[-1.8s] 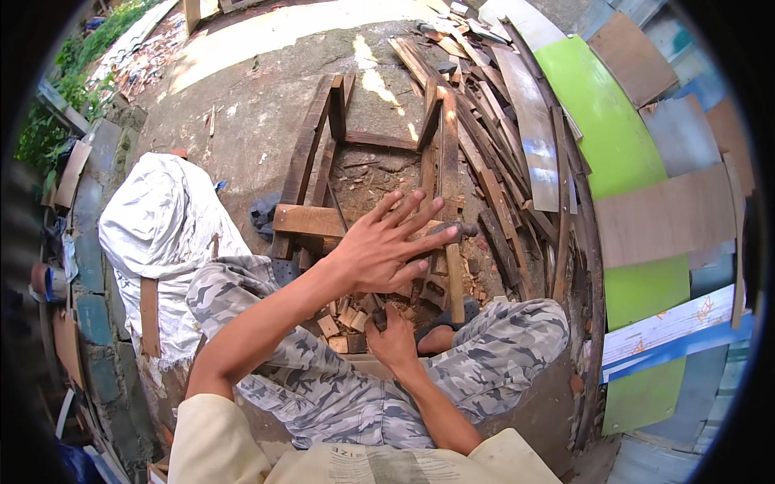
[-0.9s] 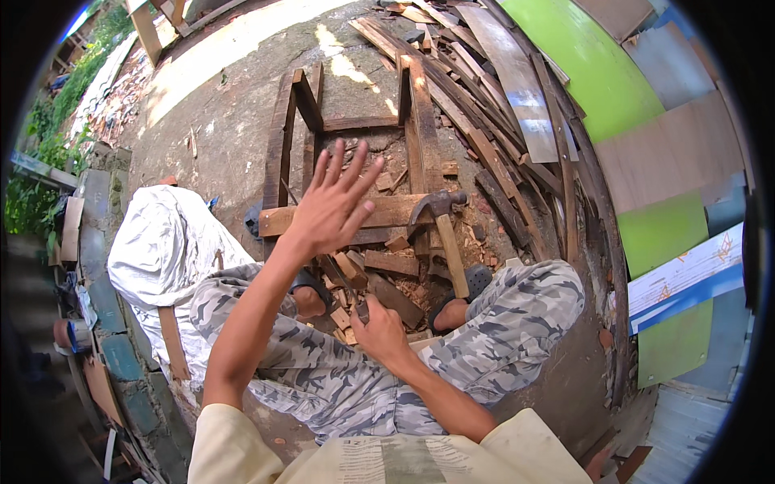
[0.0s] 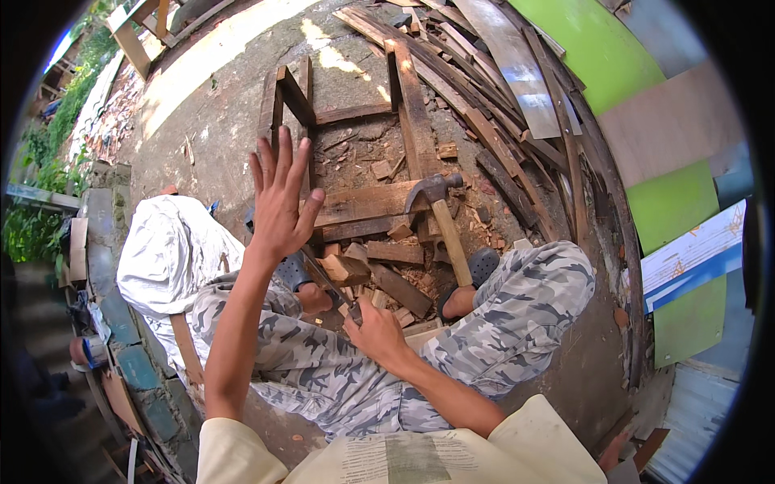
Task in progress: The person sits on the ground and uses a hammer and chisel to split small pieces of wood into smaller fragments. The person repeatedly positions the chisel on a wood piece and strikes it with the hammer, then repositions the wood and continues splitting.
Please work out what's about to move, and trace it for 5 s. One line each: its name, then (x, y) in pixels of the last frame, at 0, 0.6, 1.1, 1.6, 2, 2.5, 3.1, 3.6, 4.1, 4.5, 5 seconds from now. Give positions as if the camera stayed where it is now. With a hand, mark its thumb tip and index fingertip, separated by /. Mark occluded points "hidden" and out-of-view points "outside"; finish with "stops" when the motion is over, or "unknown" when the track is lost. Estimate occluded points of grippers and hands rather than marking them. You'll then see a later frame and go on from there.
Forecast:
long dark machete: (325, 281) (319, 264) (324, 247) (335, 263) (353, 246) (357, 254) (339, 270) (333, 271) (335, 265) (344, 279) (344, 276)
left hand: (316, 181)/(298, 132) (312, 275)/(334, 283) (315, 254)/(334, 274) (325, 266)/(341, 272) (337, 261)/(349, 265) (325, 267)/(340, 268) (320, 280)/(338, 280) stops
right hand: (349, 314)/(361, 304) (351, 316)/(364, 308) (354, 298)/(366, 290) (365, 318)/(379, 314) (369, 311)/(386, 312) (375, 319)/(388, 315) (365, 331)/(377, 327) (363, 336)/(375, 330) (364, 332)/(377, 326) (368, 337)/(382, 333) (366, 330)/(377, 326)

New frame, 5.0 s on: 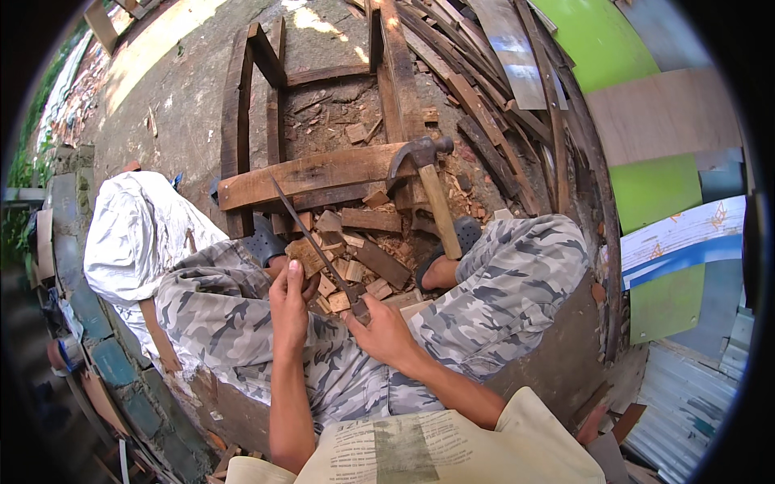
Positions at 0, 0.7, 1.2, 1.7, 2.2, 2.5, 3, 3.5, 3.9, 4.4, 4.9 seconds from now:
long dark machete: (317, 248) (329, 202) (318, 217) (305, 246) (314, 245) (340, 202) (314, 240) (311, 251) (317, 255) (310, 241) (307, 222)
left hand: (290, 260)/(309, 256) (286, 261)/(307, 258) (291, 260)/(309, 257) (288, 259)/(307, 257) (296, 258)/(314, 270) (298, 257)/(320, 269) (293, 259)/(313, 261) stops

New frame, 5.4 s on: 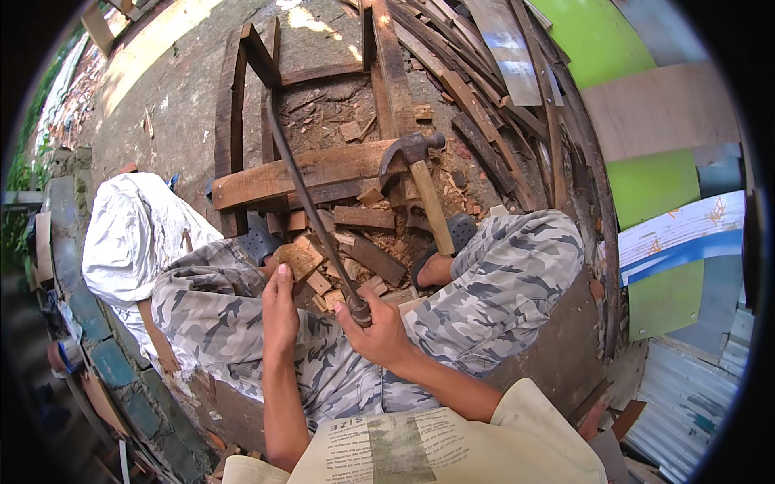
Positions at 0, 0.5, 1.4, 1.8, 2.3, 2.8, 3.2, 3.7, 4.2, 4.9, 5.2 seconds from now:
long dark machete: (315, 218) (304, 256) (304, 252) (309, 247) (359, 193) (336, 207) (362, 197) (344, 206) (383, 187) (353, 207) (347, 218)
notched wooden plank: (302, 255) (299, 259) (306, 266) (287, 259) (270, 270) (282, 264) (296, 250) (312, 253) (297, 256) (283, 263) (312, 240)
left hand: (281, 265)/(301, 261) (283, 265)/(302, 262) (296, 272)/(306, 272) (285, 267)/(283, 263) (166, 304)/(177, 294) (188, 268)/(200, 254) (215, 229)/(205, 201) (251, 206)/(264, 180) (194, 232)/(244, 207) (183, 247)/(241, 232) (261, 220)/(260, 204)
right hand: (337, 309)/(347, 303) (337, 310)/(346, 303) (339, 311)/(349, 304) (346, 300)/(358, 296) (369, 271)/(385, 254) (346, 306)/(365, 253) (354, 299)/(371, 258) (355, 302)/(368, 279) (354, 291)/(381, 271) (347, 306)/(365, 277) (351, 301)/(372, 277)

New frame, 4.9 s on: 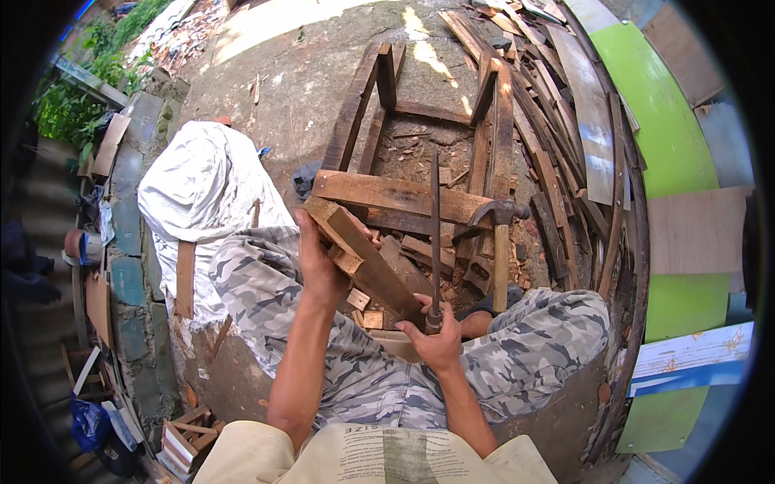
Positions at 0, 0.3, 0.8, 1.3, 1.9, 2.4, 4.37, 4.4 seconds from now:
long dark machete: (436, 242) (428, 249) (419, 259) (433, 248) (431, 250) (463, 239) (378, 260) (378, 260)
notched wooden plank: (367, 264) (396, 255) (403, 254) (405, 251) (394, 259) (379, 274) stops
left hand: (294, 210)/(349, 222) (366, 220)/(365, 207) (390, 230)/(374, 220) (381, 221)/(360, 206) (351, 201)/(342, 189) (367, 223)/(354, 205) (359, 263)/(376, 269) (358, 263)/(377, 270)
right hand: (398, 324)/(423, 304) (403, 320)/(430, 306) (405, 320)/(430, 307) (407, 319)/(434, 308) (406, 320)/(430, 309) (416, 307)/(430, 300) (385, 326)/(394, 326) (383, 326)/(392, 327)

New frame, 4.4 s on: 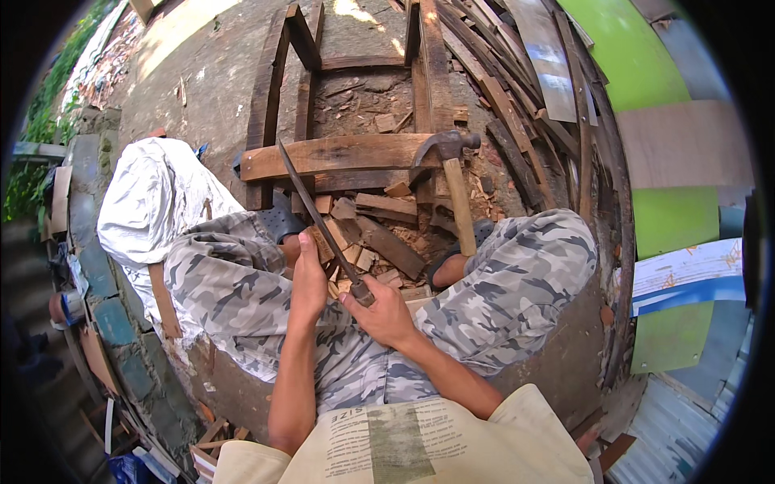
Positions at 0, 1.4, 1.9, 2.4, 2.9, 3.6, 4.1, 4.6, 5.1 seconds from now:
long dark machete: (322, 225) (312, 212) (325, 198) (350, 196) (323, 240) (336, 238) (325, 245) (324, 216) (320, 205)
notched wooden plank: (332, 238) (325, 234) (324, 234) (326, 235) (327, 234) (335, 239) (330, 245) (321, 230) (318, 230)
left hand: (301, 234)/(328, 235) (286, 230)/(317, 227) (288, 230)/(318, 227) (292, 228)/(323, 228) (292, 228)/(320, 228) (313, 236)/(322, 231) (298, 247)/(310, 235) (285, 228)/(316, 227) (281, 228)/(313, 226)
right hand: (343, 295)/(355, 292) (349, 296)/(360, 292) (352, 293)/(364, 289) (352, 292)/(363, 292) (352, 299)/(362, 297) (364, 306)/(377, 305) (354, 317)/(370, 315) (353, 304)/(365, 305) (345, 298)/(355, 298)

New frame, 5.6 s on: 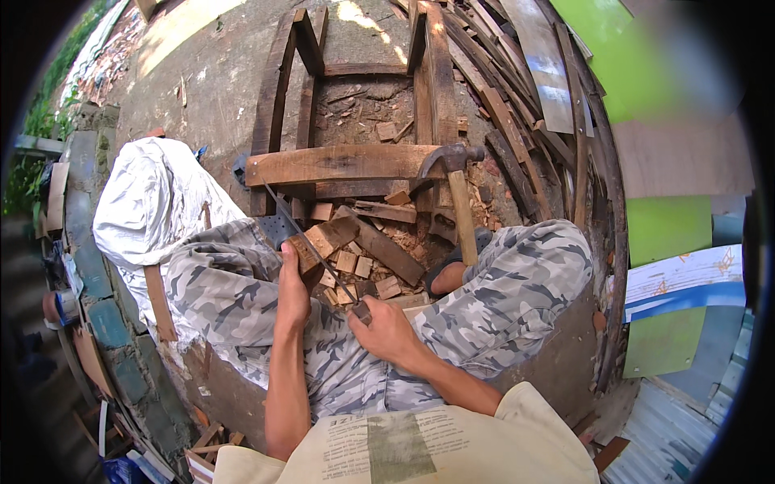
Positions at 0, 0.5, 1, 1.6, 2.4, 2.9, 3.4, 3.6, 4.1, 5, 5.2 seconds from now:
long dark machete: (315, 252) (319, 225) (318, 252) (321, 222) (323, 246) (325, 231) (336, 216) (332, 246) (329, 220) (328, 234) (335, 247)
left hand: (284, 239)/(315, 235) (286, 242)/(317, 238) (290, 243)/(320, 236) (287, 242)/(318, 236) (295, 241)/(323, 237) (294, 241)/(325, 239) (300, 240)/(327, 236) stops
right hand: (352, 314)/(361, 312) (352, 315)/(362, 312) (355, 314)/(368, 312) (349, 308)/(362, 306) (356, 305)/(366, 304) (357, 304)/(368, 303) (362, 308)/(367, 300) (365, 305)/(373, 300) stops

